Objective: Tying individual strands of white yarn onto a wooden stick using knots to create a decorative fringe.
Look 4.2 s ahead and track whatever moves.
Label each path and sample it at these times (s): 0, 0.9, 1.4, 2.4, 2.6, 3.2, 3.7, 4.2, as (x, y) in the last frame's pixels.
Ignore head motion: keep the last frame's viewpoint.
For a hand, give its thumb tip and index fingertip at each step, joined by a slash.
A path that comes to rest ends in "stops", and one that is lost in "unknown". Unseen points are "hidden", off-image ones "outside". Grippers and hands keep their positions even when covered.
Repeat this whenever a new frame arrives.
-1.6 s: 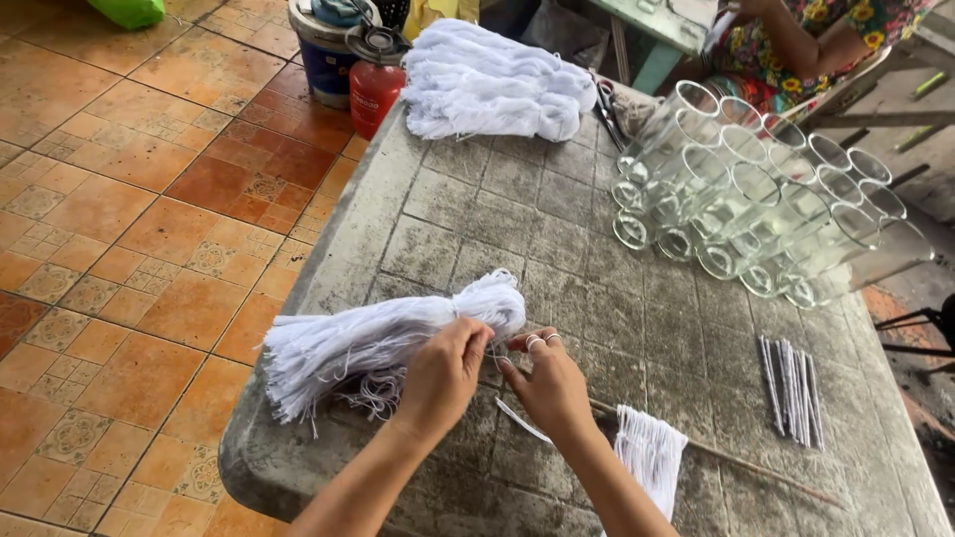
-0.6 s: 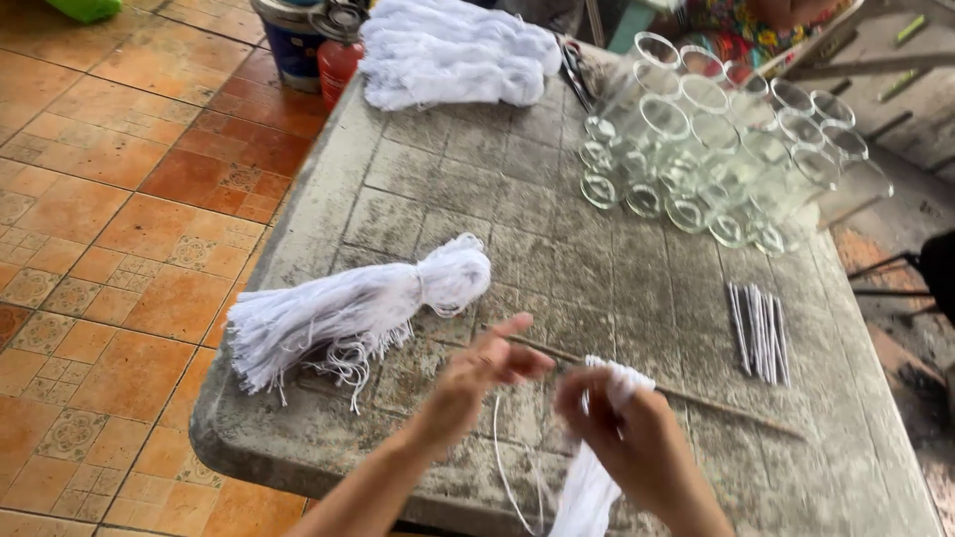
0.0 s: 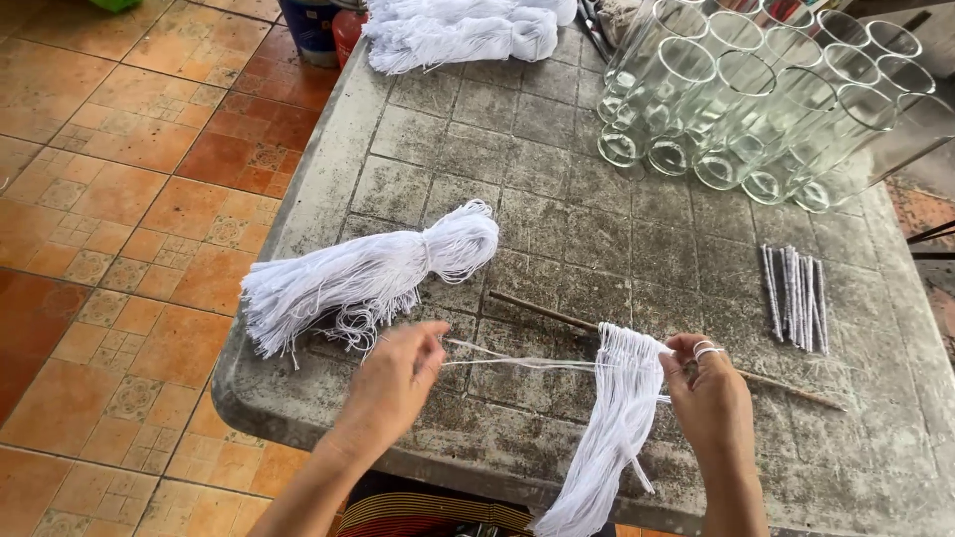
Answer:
white yarn strand: (537, 362) (476, 349) (461, 346) (529, 354) (531, 354) (515, 349) (517, 351) (520, 357)
left hand: (439, 359)/(447, 331) (445, 328)/(440, 329) (448, 348)/(439, 333) (521, 370)/(527, 352) (526, 375)/(533, 350) (511, 357)/(511, 351) (518, 354)/(517, 359) (518, 364)/(512, 342)
right hand: (663, 361)/(667, 353) (474, 360)/(488, 344) (456, 360)/(468, 335) (530, 358)/(521, 365) (533, 357)/(528, 378) (512, 363)/(505, 366) (523, 354)/(513, 354) (523, 371)/(523, 377)

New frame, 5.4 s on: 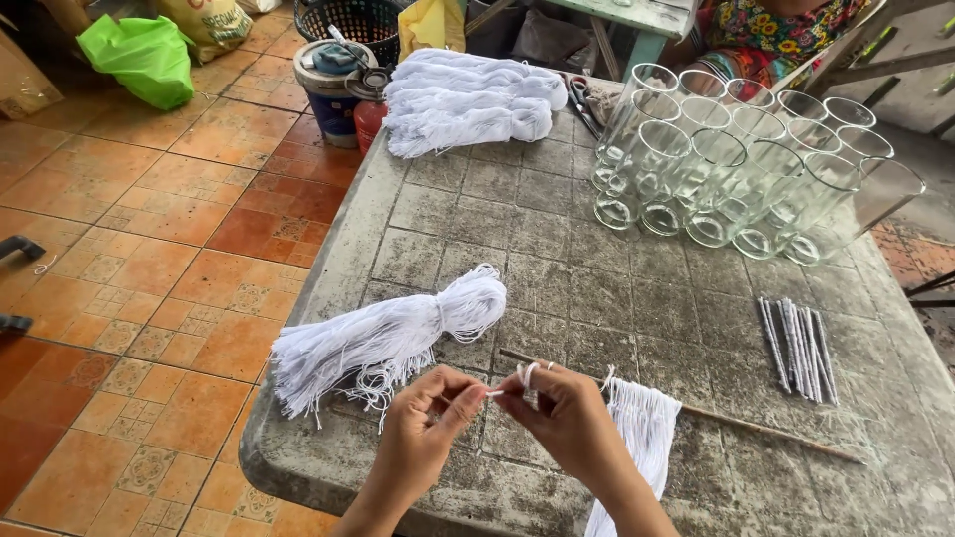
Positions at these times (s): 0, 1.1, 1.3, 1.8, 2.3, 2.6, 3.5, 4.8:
white yarn strand: (495, 392) (565, 408) (560, 413) (557, 416) (565, 416) (552, 422) (560, 412) (550, 427)
left hand: (479, 401)/(487, 405) (567, 432)/(559, 425) (555, 409)/(553, 414) (551, 410)/(547, 415) (558, 413)/(555, 417) (544, 410)/(542, 415) (549, 417)/(548, 416) (506, 460)/(492, 489)
right hand: (499, 406)/(495, 400) (566, 413)/(568, 407) (563, 420)/(570, 420) (559, 426)/(564, 425) (570, 407)/(567, 420) (560, 416)/(566, 431) (554, 422)/(544, 412) (633, 366)/(611, 360)

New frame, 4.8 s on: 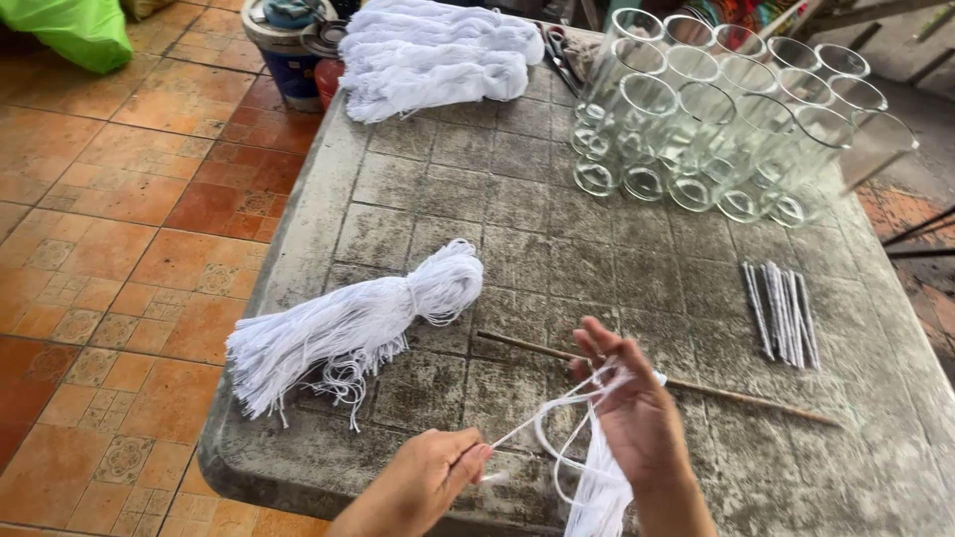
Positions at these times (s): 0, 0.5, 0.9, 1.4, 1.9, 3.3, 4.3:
white yarn strand: (537, 416) (489, 407) (483, 391) (457, 395) (563, 477) hidden hidden
white yarn strand: hidden hidden (450, 286) (444, 338) (537, 426) (497, 386) (509, 419)
left hand: (491, 453)/(477, 483) (423, 300)/(426, 296) (421, 292)/(426, 284) (424, 300)/(431, 286) (503, 344)/(516, 316) (436, 425)/(426, 426) (493, 408)/(489, 411)
right hand: (624, 347)/(600, 341) (470, 296)/(482, 289) (460, 301)/(466, 298) (468, 384)/(474, 381) (617, 432)/(615, 432) (439, 434)/(434, 412) (519, 439)/(492, 446)

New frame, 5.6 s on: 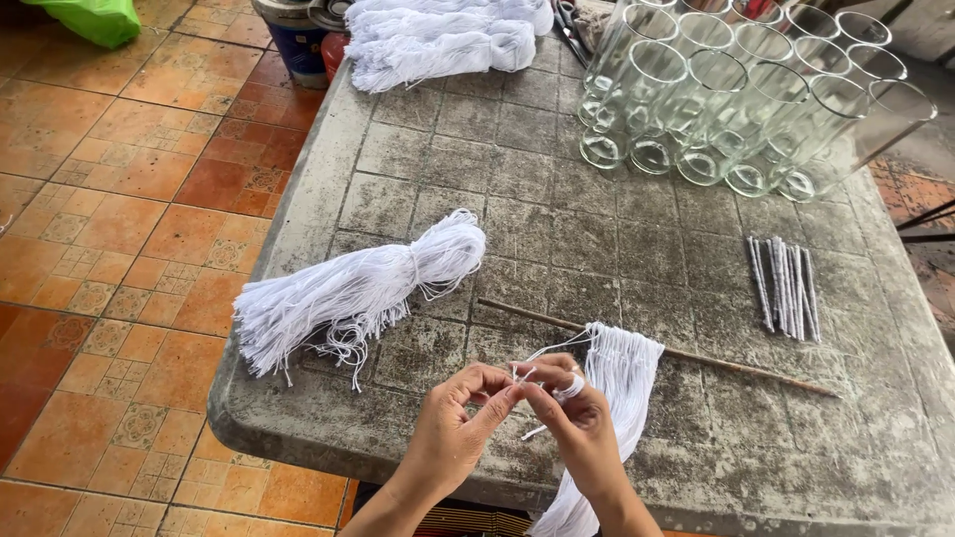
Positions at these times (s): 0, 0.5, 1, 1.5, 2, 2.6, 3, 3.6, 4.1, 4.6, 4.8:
white yarn strand: (518, 376) (535, 384) (533, 384) (548, 348) (521, 366) (481, 415) (512, 430) (558, 373) (560, 384) (546, 373) (540, 374)
left hand: (520, 393)/(524, 395) (532, 407)/(542, 403) (527, 382)/(524, 381) (445, 363)/(460, 371) (507, 387)/(509, 377) (532, 400)/(522, 392) (574, 484)/(561, 497) (551, 381)/(554, 373) (551, 380)/(549, 385) (543, 378)/(531, 360) (527, 366)/(517, 354)
right hand: (532, 391)/(518, 384) (531, 396)/(512, 385) (519, 402)/(512, 409) (656, 352)/(664, 356) (525, 372)/(520, 364) (543, 401)/(545, 395) (559, 371)/(560, 370) (567, 383)/(565, 381) (567, 369)/(567, 386) (558, 384)/(556, 391) (553, 386)/(558, 392)

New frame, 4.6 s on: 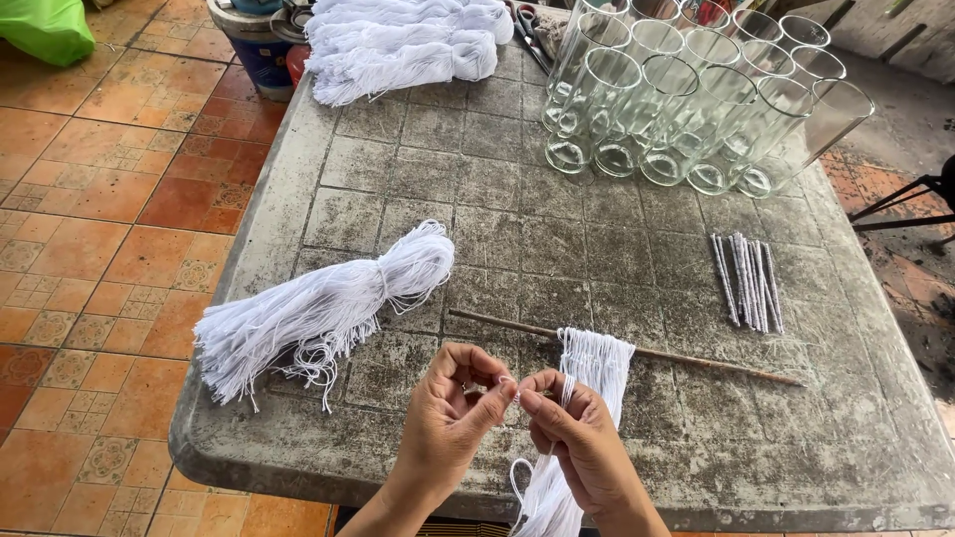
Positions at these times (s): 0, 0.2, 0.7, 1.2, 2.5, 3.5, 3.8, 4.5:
white yarn strand: (513, 386) (507, 388) (503, 384) (488, 399) (419, 379) (461, 401) (455, 393) hidden
white yarn strand: hidden hidden hidden hidden (406, 296) (408, 288) (413, 280) (471, 426)
left hand: (509, 392)/(496, 375) (492, 381)/(482, 369) (477, 372)/(466, 358) (481, 400)/(477, 379) (361, 282)/(374, 273) (386, 292)/(392, 279) (386, 290)/(387, 276) (390, 292)/(396, 282)
right hand: (526, 396)/(525, 403) (521, 399)/(527, 404) (525, 397)/(524, 402) (488, 407)/(490, 407) (429, 306)/(436, 308) (420, 293)/(421, 291) (426, 282)/(430, 274) (557, 432)/(579, 456)

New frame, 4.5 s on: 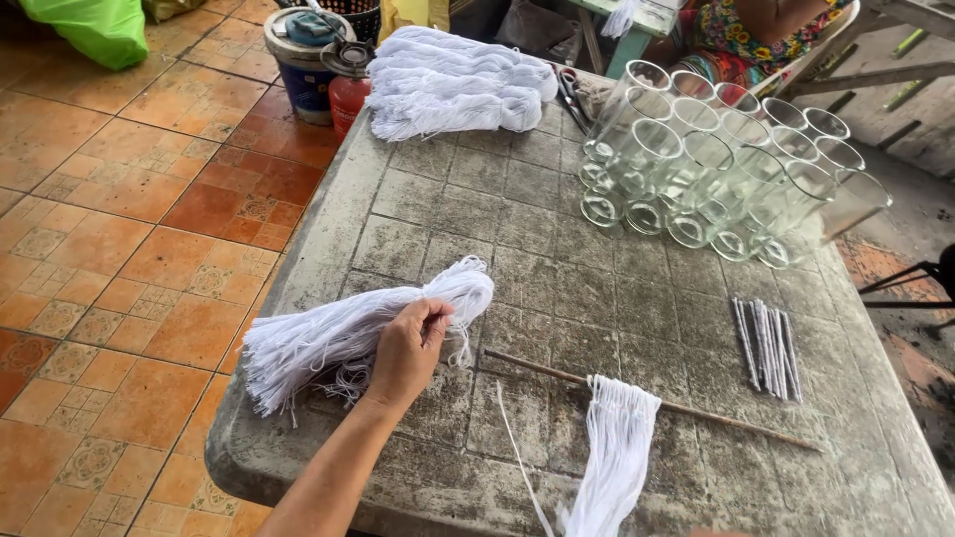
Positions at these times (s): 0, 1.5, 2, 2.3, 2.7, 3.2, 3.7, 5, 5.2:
white yarn strand: (519, 462) (467, 423) (464, 425) (485, 430) (588, 396) (591, 433) (584, 436) (613, 440) (608, 438)
left hand: (448, 323)/(454, 314) (423, 413)/(417, 410) (420, 440)/(414, 421) (462, 434)/(458, 424) (517, 423)/(529, 435) (568, 432)/(567, 424) (575, 469)/(584, 465) (603, 450)/(600, 449) (598, 436)/(593, 437)
right hand: (607, 477)/(626, 504) (461, 449)/(462, 409) (461, 449)/(462, 411) (462, 446)/(458, 420) (663, 407)/(677, 409) (605, 451)/(610, 414) (584, 432)/(585, 422) (607, 449)/(606, 440) (604, 450)/(605, 453)

